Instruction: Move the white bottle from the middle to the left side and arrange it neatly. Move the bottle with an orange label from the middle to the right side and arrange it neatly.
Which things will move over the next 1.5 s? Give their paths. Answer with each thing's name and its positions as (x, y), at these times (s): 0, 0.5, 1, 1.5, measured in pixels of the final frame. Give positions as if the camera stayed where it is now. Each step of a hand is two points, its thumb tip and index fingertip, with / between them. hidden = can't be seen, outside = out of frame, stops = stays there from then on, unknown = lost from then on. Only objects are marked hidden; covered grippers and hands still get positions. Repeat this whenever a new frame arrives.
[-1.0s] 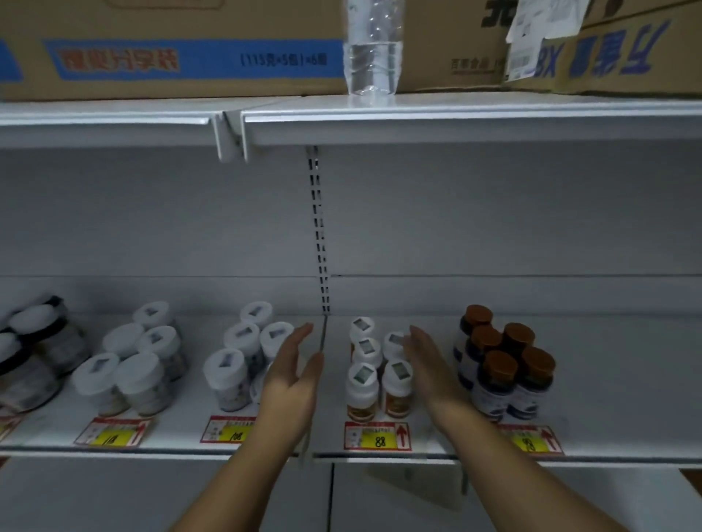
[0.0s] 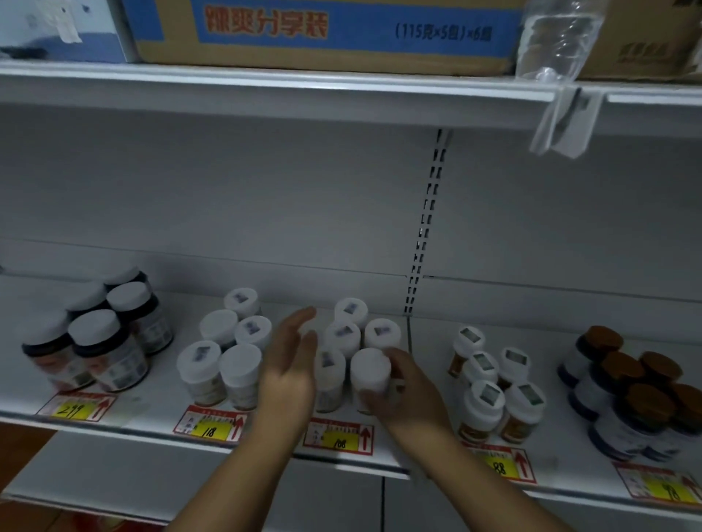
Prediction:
left hand: (311, 332)/(319, 309) (325, 334)/(337, 325) (347, 327)/(351, 281) (468, 361)/(465, 351)
right hand: (357, 387)/(366, 361) (385, 336)/(373, 327) (517, 324)/(498, 299) (523, 362)/(509, 345)

